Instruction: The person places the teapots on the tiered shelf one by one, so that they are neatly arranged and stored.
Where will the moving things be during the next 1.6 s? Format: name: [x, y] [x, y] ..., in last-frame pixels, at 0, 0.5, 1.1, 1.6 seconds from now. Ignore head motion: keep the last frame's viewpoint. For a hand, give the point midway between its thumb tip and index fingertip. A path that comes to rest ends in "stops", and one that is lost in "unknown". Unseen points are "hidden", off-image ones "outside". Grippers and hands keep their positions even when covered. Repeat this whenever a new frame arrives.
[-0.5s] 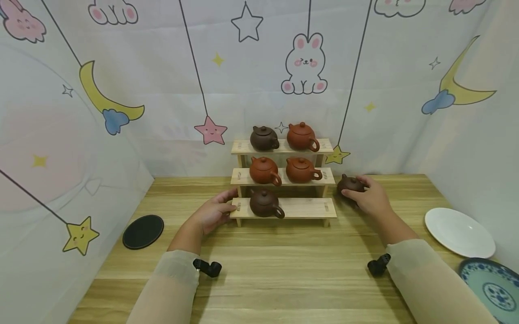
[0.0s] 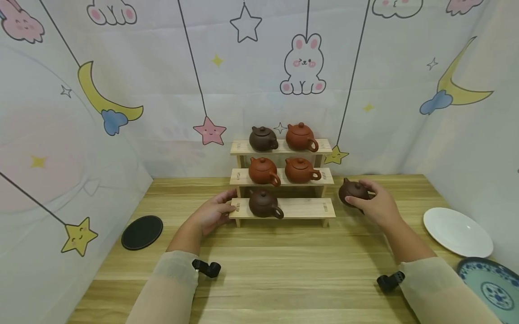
dark brown clay teapot: [354, 193] [349, 201] [322, 206] [308, 203]
right hand: [346, 187] [341, 195] [316, 201] [301, 196]

